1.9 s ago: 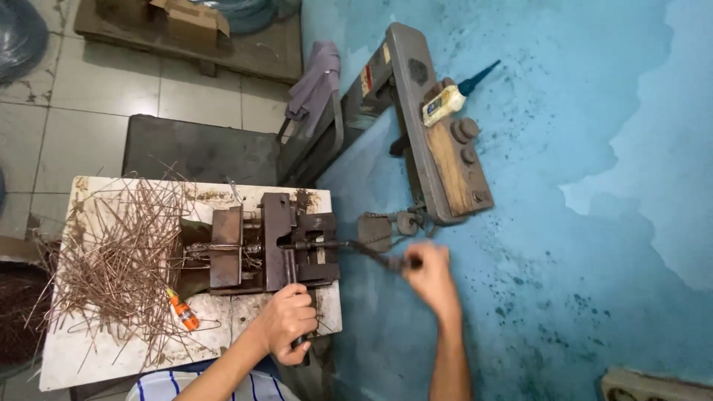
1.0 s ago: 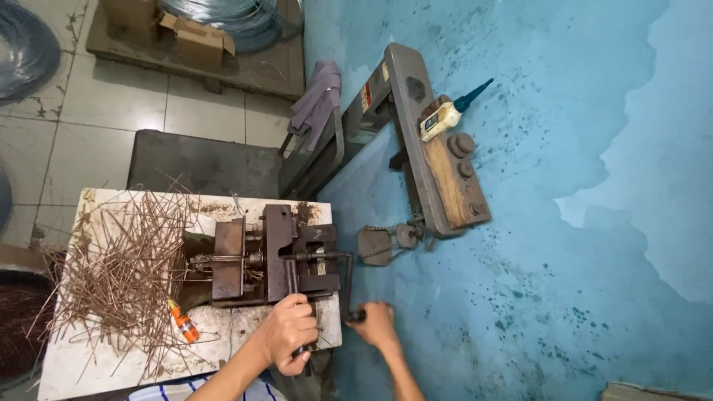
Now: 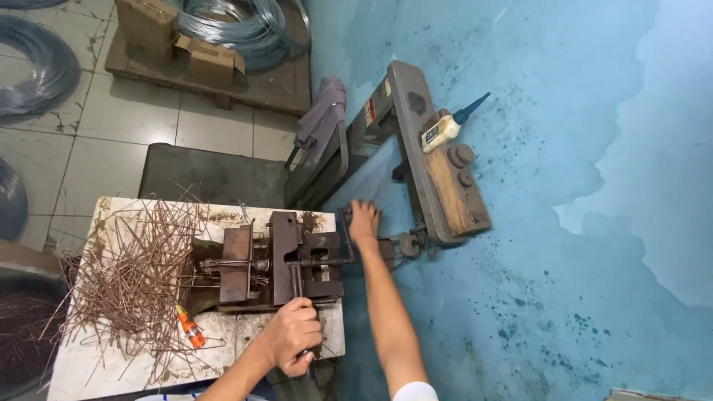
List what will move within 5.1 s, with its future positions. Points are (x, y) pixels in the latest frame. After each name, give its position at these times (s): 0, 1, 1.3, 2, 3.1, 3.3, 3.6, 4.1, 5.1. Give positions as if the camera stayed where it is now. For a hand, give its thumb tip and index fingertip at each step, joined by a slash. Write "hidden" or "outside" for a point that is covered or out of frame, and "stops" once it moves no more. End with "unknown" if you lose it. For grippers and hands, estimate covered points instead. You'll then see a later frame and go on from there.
metal crank handle with shaft: (350, 250) (367, 250) (351, 248) (369, 272) (351, 269) stops
hinged metal clamp lever: (296, 284) (297, 285) (297, 284) (300, 286) (302, 295) (301, 290) (301, 287) (306, 209) (284, 154)
left hand: (315, 352)/(308, 348) (315, 352)/(306, 350) (315, 350)/(308, 348) (318, 347)/(306, 351) (312, 321)/(319, 278) (270, 317)/(295, 257) (276, 306)/(286, 258) (287, 216)/(291, 210) (271, 179)/(265, 183)
right hand: (360, 220)/(353, 203) (401, 230)/(404, 221) (351, 222)/(355, 206) (404, 281)/(411, 302) (339, 304)/(349, 292) stops

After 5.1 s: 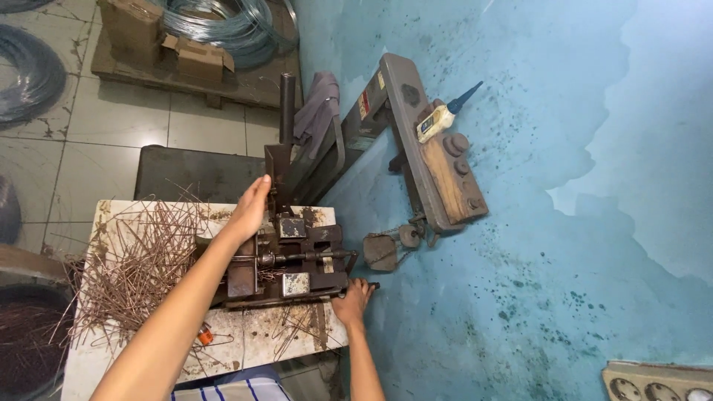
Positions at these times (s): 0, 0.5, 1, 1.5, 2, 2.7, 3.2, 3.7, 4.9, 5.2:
metal crank handle with shaft: (352, 261) (351, 261) (341, 254) (352, 255) (357, 254) (366, 252) (363, 257) stops
left hand: (271, 176)/(264, 180) (282, 229)/(267, 209) (260, 228)/(253, 213) (242, 222)/(238, 225) (237, 218)/(233, 226) (234, 215)/(230, 223) (200, 209)/(231, 219) (206, 208)/(235, 216) (223, 209)/(226, 226) (194, 219)/(196, 232)
right hand: (337, 293)/(346, 282) (362, 262)/(357, 260) (330, 244)/(336, 240) (348, 231)/(344, 251) (364, 234)/(356, 241) (381, 236)/(373, 245) (297, 248)/(295, 251) (263, 264)/(264, 268) (276, 276)/(270, 276) (272, 267)/(269, 256)

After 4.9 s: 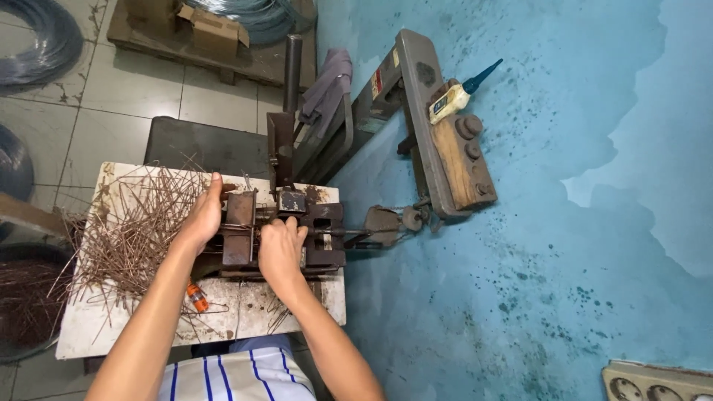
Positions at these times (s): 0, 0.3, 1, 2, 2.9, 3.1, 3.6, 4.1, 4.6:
bent copper wire piece: (237, 227) (233, 228) (232, 228) (233, 225) (211, 236) (229, 231) (242, 230) stops
left hand: (217, 173)/(221, 194) (187, 183)/(191, 199) (171, 265)/(171, 236) (153, 290)/(183, 244) (179, 245)/(162, 210) (211, 234)/(202, 205) (219, 247)/(220, 224) (240, 263)/(243, 230) (243, 265)/(246, 235)
right hand: (271, 249)/(265, 249) (267, 239)/(264, 228) (264, 228)/(265, 217) (263, 222)/(265, 217) (241, 238)/(239, 228) (259, 240)/(255, 237) (278, 232)/(274, 233) (283, 236)/(264, 221) (285, 241)/(267, 236)

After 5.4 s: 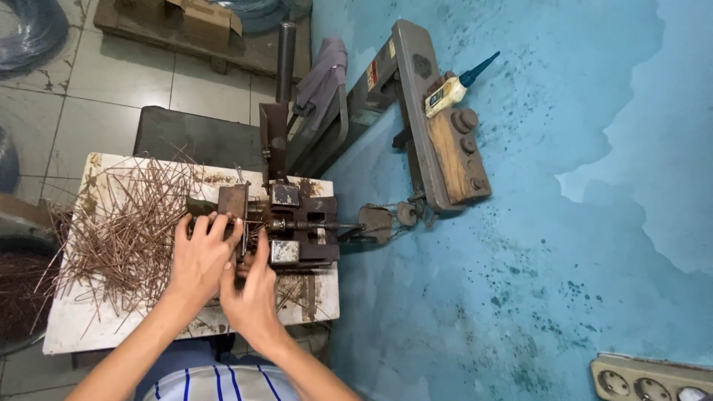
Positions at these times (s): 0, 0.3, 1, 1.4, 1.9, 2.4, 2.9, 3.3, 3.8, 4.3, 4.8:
hinged metal clamp lever: (280, 108) (280, 108) (280, 108) (280, 108) (280, 108) (280, 108) (280, 108) (280, 108) (280, 108) (280, 110) (291, 240)
left hand: (219, 254)/(236, 220) (249, 245)/(238, 224) (246, 263)/(251, 226) (247, 264)/(254, 228) (248, 262)/(254, 219) (267, 264)/(243, 207) (269, 262)/(242, 208) (270, 259)/(242, 207) (274, 251)/(243, 199) (273, 100)/(290, 132) (275, 267)/(292, 211)
right hand: (230, 261)/(262, 228) (233, 269)/(265, 240) (353, 229)/(384, 228) (346, 226)/(362, 225) (342, 220)/(364, 216) (334, 218)/(350, 223) (326, 223)/(350, 225) (327, 220)/(342, 221) stops

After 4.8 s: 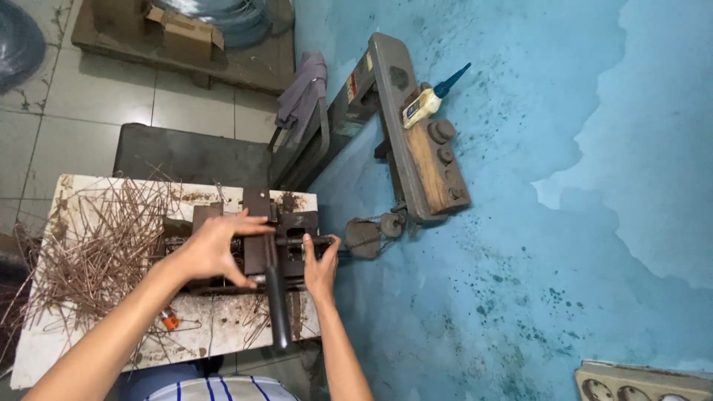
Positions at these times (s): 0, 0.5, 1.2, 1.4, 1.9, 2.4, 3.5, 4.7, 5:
metal crank handle with shaft: (326, 243) (337, 246) (344, 250) (346, 226) (332, 250) (345, 242) (352, 246) (354, 246) (340, 217)
hinged metal clamp lever: (271, 258) (274, 273) (273, 265) stops
left hand: (254, 287)/(270, 228) (261, 332)/(296, 236) (296, 344)/(287, 333) (299, 344)/(289, 336) (300, 337)/(286, 335) (297, 340)/(285, 337) (297, 339)/(286, 337) stops
right hand: (310, 235)/(322, 239) (326, 273)/(330, 244) (372, 288)/(374, 279) (367, 203)/(377, 195) (323, 283)/(329, 272) (382, 262)/(377, 234) (390, 244)/(393, 255) (389, 253)/(389, 256) (353, 180)/(367, 166)

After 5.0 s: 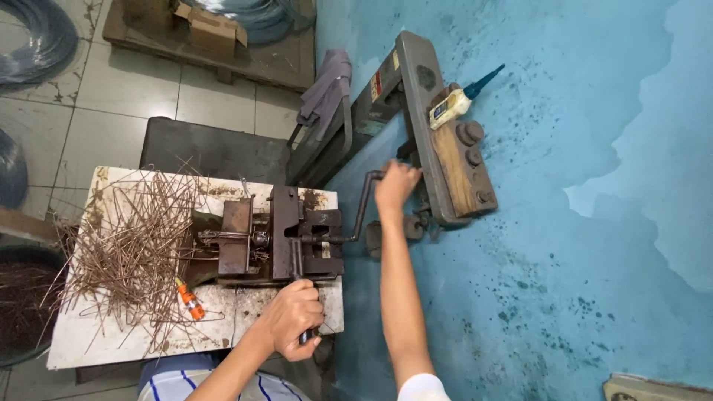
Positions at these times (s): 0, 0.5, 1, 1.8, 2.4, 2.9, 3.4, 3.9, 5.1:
metal crank handle with shaft: (360, 217) (350, 239) (352, 250) (352, 259) (352, 256) (352, 254) (354, 255) (360, 252) (359, 243)
hinged metal clamp lever: (297, 262) (296, 261) (297, 261) (297, 269) (311, 235) (290, 131) (286, 125) stops
left hand: (319, 337)/(309, 332) (319, 336)/(308, 332) (320, 337)/(313, 330) (274, 294)/(307, 228) (287, 239)/(294, 214) (280, 123)/(278, 139) (278, 166)/(261, 168) (266, 206)/(249, 202) (256, 206)/(238, 201)
right hand: (374, 180)/(389, 167) (347, 226)/(347, 221) (345, 291)/(349, 273) (356, 309)/(357, 296) (345, 299)/(350, 288) (363, 253)/(358, 254) (354, 238)/(343, 255) (362, 235)/(350, 254) (278, 237)/(287, 232)

